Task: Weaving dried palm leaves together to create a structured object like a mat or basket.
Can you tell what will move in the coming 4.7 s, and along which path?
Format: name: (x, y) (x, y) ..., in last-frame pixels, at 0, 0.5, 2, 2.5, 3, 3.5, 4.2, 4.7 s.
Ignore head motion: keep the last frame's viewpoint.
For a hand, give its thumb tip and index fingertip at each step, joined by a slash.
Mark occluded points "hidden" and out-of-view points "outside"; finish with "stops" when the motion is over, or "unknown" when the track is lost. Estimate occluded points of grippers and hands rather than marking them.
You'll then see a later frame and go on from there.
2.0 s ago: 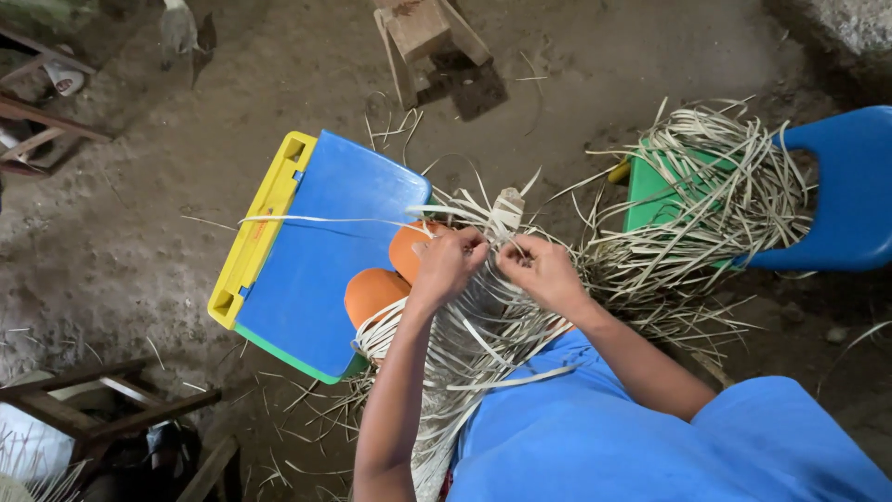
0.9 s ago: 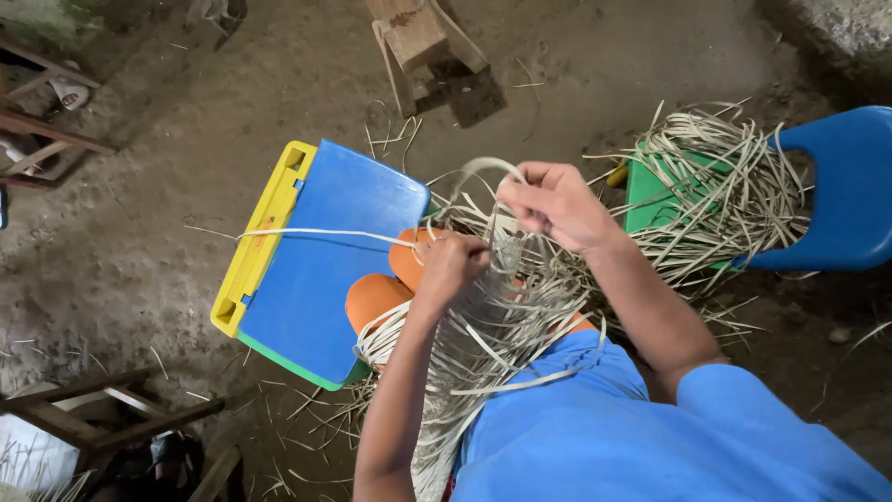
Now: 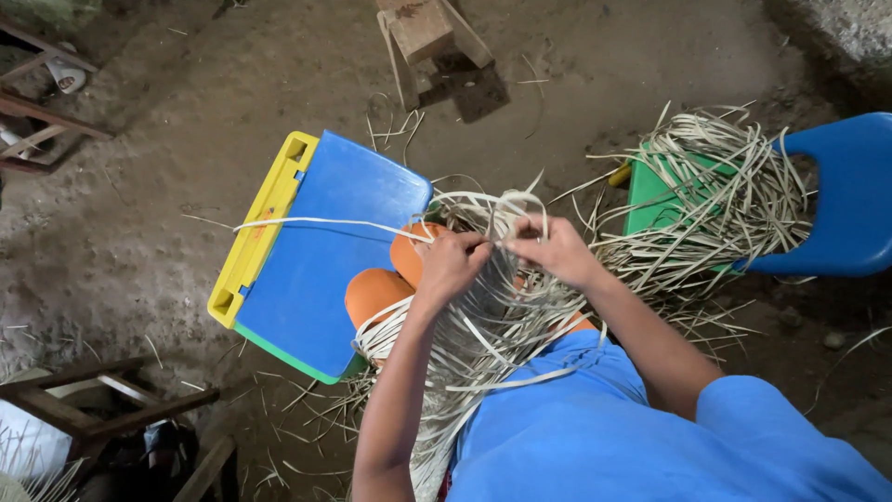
left hand: (486, 249)/(491, 249) (497, 242)/(490, 250) (502, 249)/(496, 258) (499, 236)/(489, 240) (495, 246)/(487, 252) (505, 246)/(496, 251) (500, 242)/(493, 249) (489, 221)/(485, 218)
right hand: (506, 251)/(508, 243) (505, 266)/(507, 252) (515, 225)/(520, 207) (504, 239)/(503, 231) (505, 237)/(508, 233) (535, 252)/(539, 242) (770, 190)/(845, 172) (819, 303)/(852, 283)

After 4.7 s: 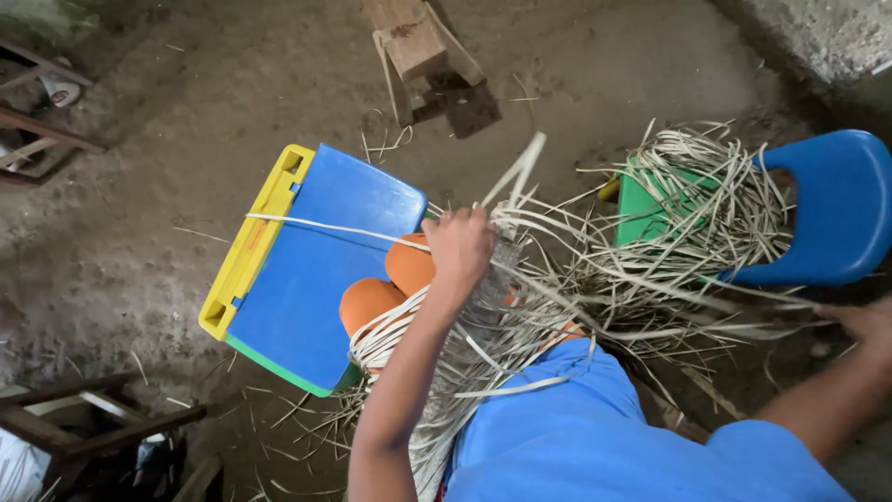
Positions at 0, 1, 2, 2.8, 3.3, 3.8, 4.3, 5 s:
partly woven palm leaf piece: (468, 337) (454, 345) (458, 340) (462, 347) stops
left hand: (484, 227)/(480, 224) outside/(364, 6) (472, 249)/(465, 254) (467, 267)/(446, 270) (451, 262)/(452, 267) (447, 261)/(442, 260) (448, 259)/(452, 263) (448, 259)/(451, 271)
right hand: (805, 309)/(836, 289) (640, 281)/(632, 264) (850, 284)/(827, 269) (490, 227)/(505, 238) (464, 219)/(464, 213) (438, 181)/(428, 153) (461, 216)/(472, 220) (466, 274)/(463, 271)

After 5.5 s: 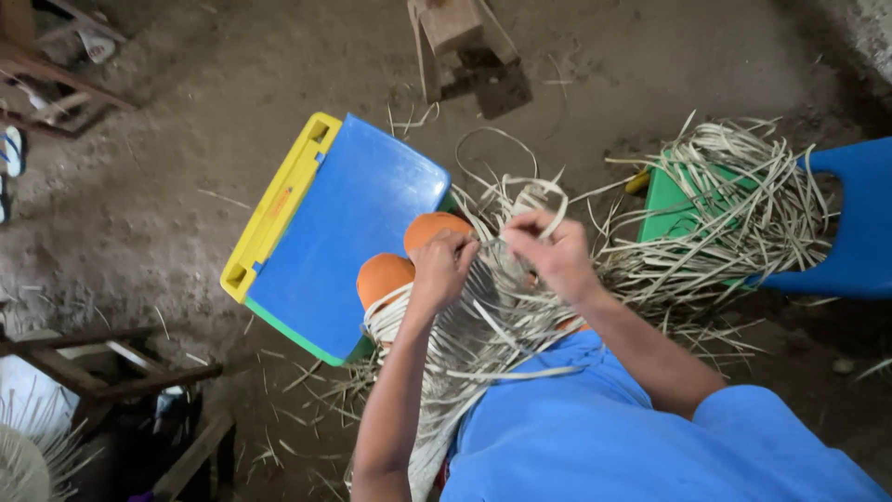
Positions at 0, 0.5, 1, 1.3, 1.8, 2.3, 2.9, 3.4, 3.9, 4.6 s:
left hand: (476, 245)/(475, 254) (480, 246)/(480, 253) (487, 250)/(489, 252) (484, 256)/(489, 260) (484, 255)/(488, 249) (485, 252)/(486, 251) (483, 242)/(482, 252) (486, 244)/(490, 244) (488, 246)/(491, 250) (490, 249)/(481, 258)
right hand: (501, 242)/(504, 237) (491, 263)/(504, 259) (499, 261)/(497, 270) (495, 231)/(497, 250) (484, 239)/(495, 242) (499, 267)/(501, 262) (505, 259)/(522, 261) (505, 270)/(514, 269) (510, 258)/(507, 268) (501, 226)/(498, 217)

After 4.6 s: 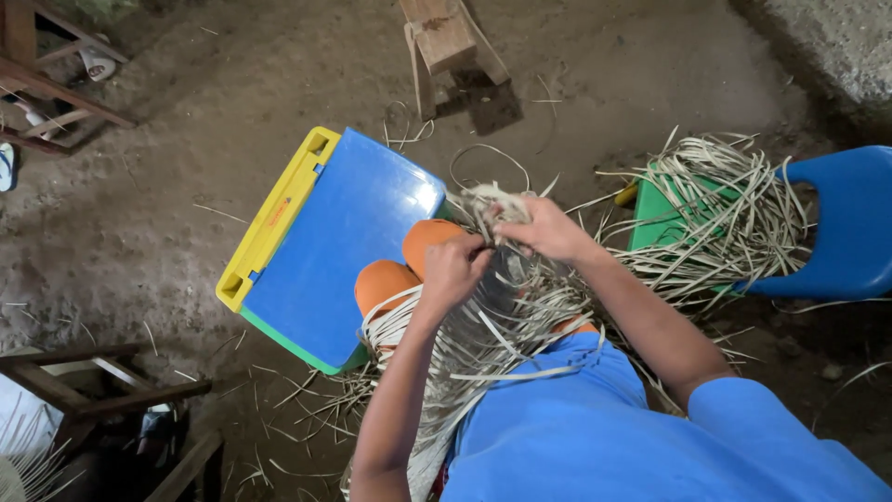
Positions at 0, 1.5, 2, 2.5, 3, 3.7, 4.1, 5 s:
left hand: (490, 255)/(480, 264) (497, 249)/(484, 262) (499, 248)/(497, 249) (500, 249)/(502, 247) (501, 253)/(500, 252) (526, 237)/(530, 233) (516, 225)/(518, 216) (479, 142)/(481, 156)
right hand: (501, 232)/(497, 224) (510, 275)/(508, 271) (515, 277)/(519, 275) (509, 271)/(519, 276) (509, 259)/(514, 272) (549, 241)/(608, 192) (542, 231)/(540, 222) (615, 249)/(622, 254)

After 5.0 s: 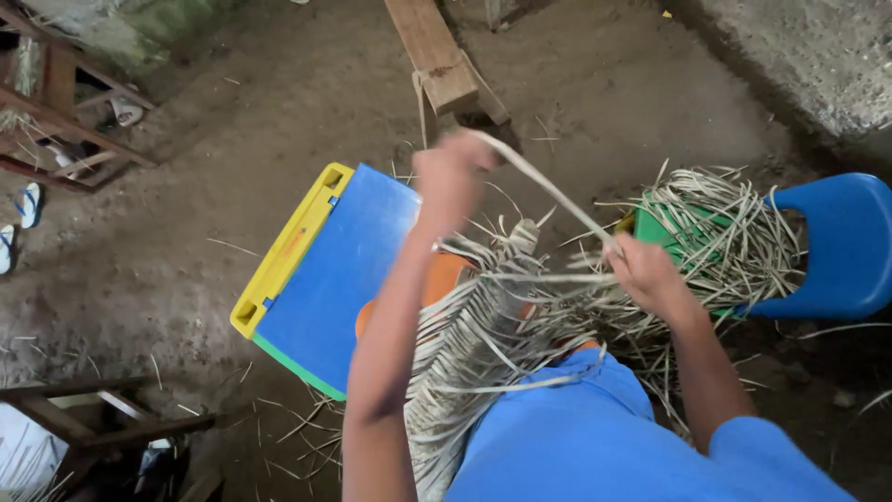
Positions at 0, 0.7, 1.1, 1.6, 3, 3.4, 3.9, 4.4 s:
partly woven palm leaf piece: (471, 346) (472, 329) (470, 327) (467, 329) (461, 338) (461, 336) (463, 337) (455, 346)
left hand: (478, 153)/(480, 165) (529, 175)/(538, 171) (379, 108)/(358, 131) (457, 202)/(459, 208) (501, 199)/(494, 208) (501, 193)/(491, 206) (483, 183)/(480, 192) (507, 213)/(507, 204)
right hand: (606, 255)/(613, 261) (562, 232)/(565, 245) (598, 279)/(595, 274) (530, 254)/(528, 250) (511, 262)/(515, 240) (511, 262)/(513, 253) stops

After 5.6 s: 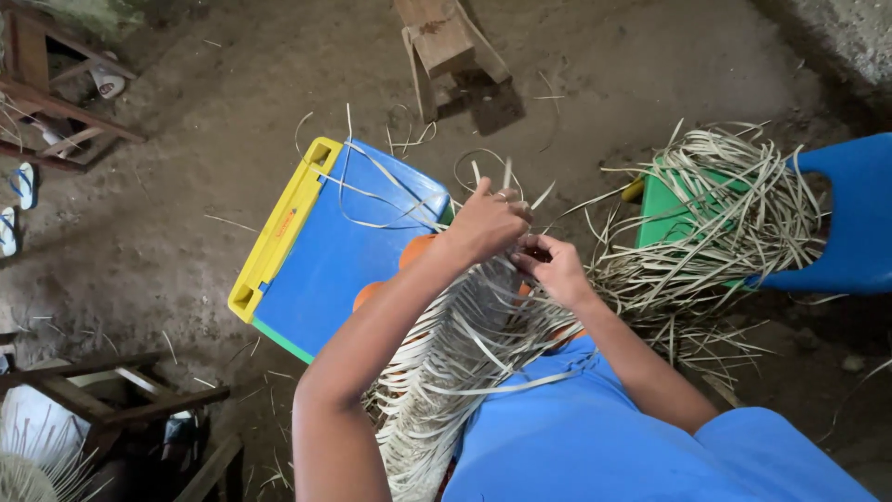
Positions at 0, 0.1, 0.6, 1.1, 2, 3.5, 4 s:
left hand: (523, 231)/(517, 233) (522, 234)/(514, 235) (515, 219)/(508, 224) (523, 222)/(514, 230) (521, 234)/(504, 247) (512, 250)/(506, 252) (508, 249)/(504, 257)
right hand: (508, 260)/(513, 248) (509, 257)/(514, 250) (515, 260)/(512, 252) (513, 255)/(512, 249) (516, 248)/(515, 244) (519, 249)/(517, 244) (527, 245)/(519, 246)

